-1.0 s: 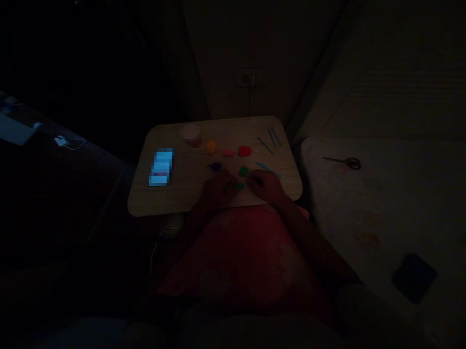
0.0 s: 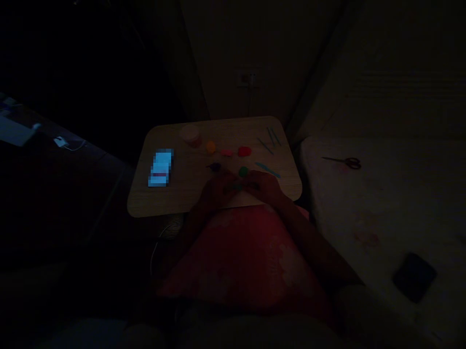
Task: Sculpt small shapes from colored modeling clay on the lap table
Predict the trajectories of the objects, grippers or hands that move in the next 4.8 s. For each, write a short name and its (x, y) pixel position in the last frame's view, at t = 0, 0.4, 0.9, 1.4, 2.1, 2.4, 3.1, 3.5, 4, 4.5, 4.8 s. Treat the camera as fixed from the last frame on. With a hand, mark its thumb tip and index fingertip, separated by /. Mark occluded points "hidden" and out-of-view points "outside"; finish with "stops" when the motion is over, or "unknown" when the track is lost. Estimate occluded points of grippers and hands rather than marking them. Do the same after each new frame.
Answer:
left hand: (238, 189)/(239, 180) (238, 189)/(237, 185) (237, 187)/(237, 186) (239, 188)/(237, 188) (231, 180)/(228, 181) (236, 184)/(232, 186) (237, 186)/(234, 185) (236, 185)/(232, 186) (238, 186)/(233, 188) (234, 185)/(231, 185) (234, 183)/(233, 184)
right hand: (244, 187)/(241, 184) (241, 189)/(239, 180) (245, 185)/(243, 180) (239, 188)/(239, 185) (240, 179)/(240, 173) (238, 184)/(236, 181) (238, 185)/(237, 181) (239, 186)/(234, 182) (237, 185)/(235, 186) (239, 181)/(236, 183) (240, 181)/(237, 182)

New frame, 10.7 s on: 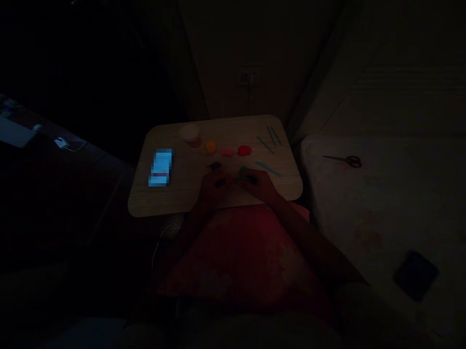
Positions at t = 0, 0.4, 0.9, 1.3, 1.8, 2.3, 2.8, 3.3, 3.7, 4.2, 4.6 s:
flattened green clay piece: (240, 176) (240, 177) (240, 178) (240, 182) (238, 177) (237, 181) (236, 183) (236, 185) (235, 183) (236, 186) (236, 187)
left hand: (232, 180)/(234, 179) (233, 180)/(234, 179) (235, 182)/(236, 181) (235, 183)/(234, 183) (230, 178)/(230, 179) (232, 182)/(231, 182) (235, 182)/(229, 187) (237, 184)/(233, 189) (231, 179)/(228, 181) (236, 184)/(234, 183) (235, 184)/(233, 184)
right hand: (238, 182)/(239, 181) (239, 180)/(240, 180) (237, 183)/(239, 181) (236, 185)/(240, 184) (239, 179)/(241, 181) (237, 181)/(241, 183) (236, 185)/(239, 185) (235, 190)/(241, 192) (239, 181)/(240, 186) stops

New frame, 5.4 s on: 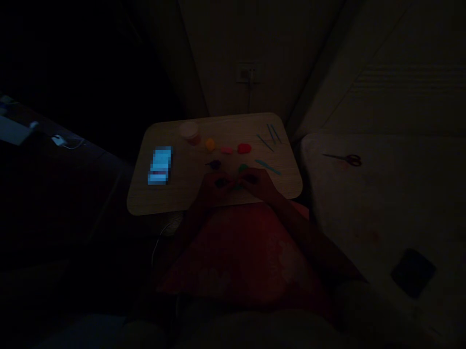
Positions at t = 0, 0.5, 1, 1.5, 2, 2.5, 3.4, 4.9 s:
right hand: (237, 181)/(238, 183) (239, 180)/(239, 180) (238, 183)/(237, 184) (236, 183)/(236, 184) (239, 180)/(237, 180) (238, 182)/(238, 184) (238, 180)/(239, 183) (247, 175)/(245, 176)

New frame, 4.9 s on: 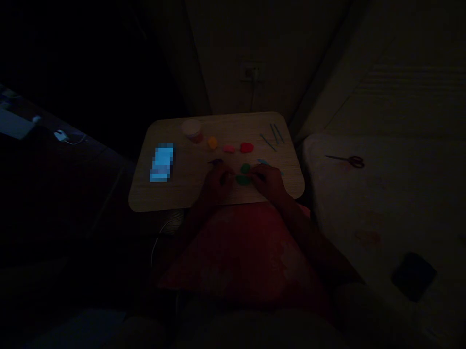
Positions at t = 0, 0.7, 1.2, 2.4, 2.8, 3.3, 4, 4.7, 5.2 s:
light blue plastic clay knife: (270, 166) (269, 168) (263, 172) (251, 177) (251, 178) (250, 178) (253, 179) (255, 173) (256, 168)
left hand: (231, 177)/(234, 175) (234, 191)/(250, 183) (234, 190)/(248, 183) (232, 186)/(240, 184) (230, 185)/(240, 183) (230, 187)/(241, 182) (225, 185)/(233, 181) (229, 188)/(240, 185) (227, 186)/(239, 179)
right hand: (249, 174)/(247, 175) (268, 170)/(268, 166) (266, 172)/(265, 171) (250, 180)/(242, 178) (254, 180)/(244, 179) (257, 177)/(250, 178) (259, 180)/(252, 178) (251, 176)/(248, 175) (259, 166)/(258, 170)

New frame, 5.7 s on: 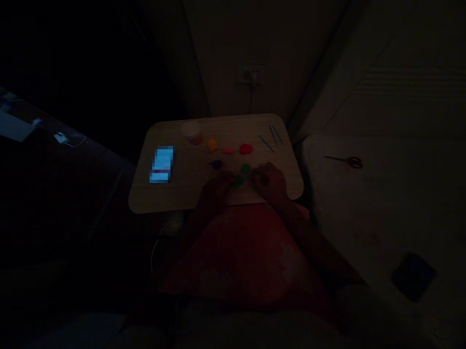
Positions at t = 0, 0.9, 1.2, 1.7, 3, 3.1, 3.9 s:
light blue plastic clay knife: (256, 175) (252, 179) (250, 179) (250, 181) (249, 187) stops
right hand: (251, 177)/(251, 174) (250, 178)/(250, 177) (248, 183)/(244, 182) (249, 184)/(246, 184) (249, 188)/(247, 188) (247, 191)/(243, 188) (249, 193)/(244, 193)

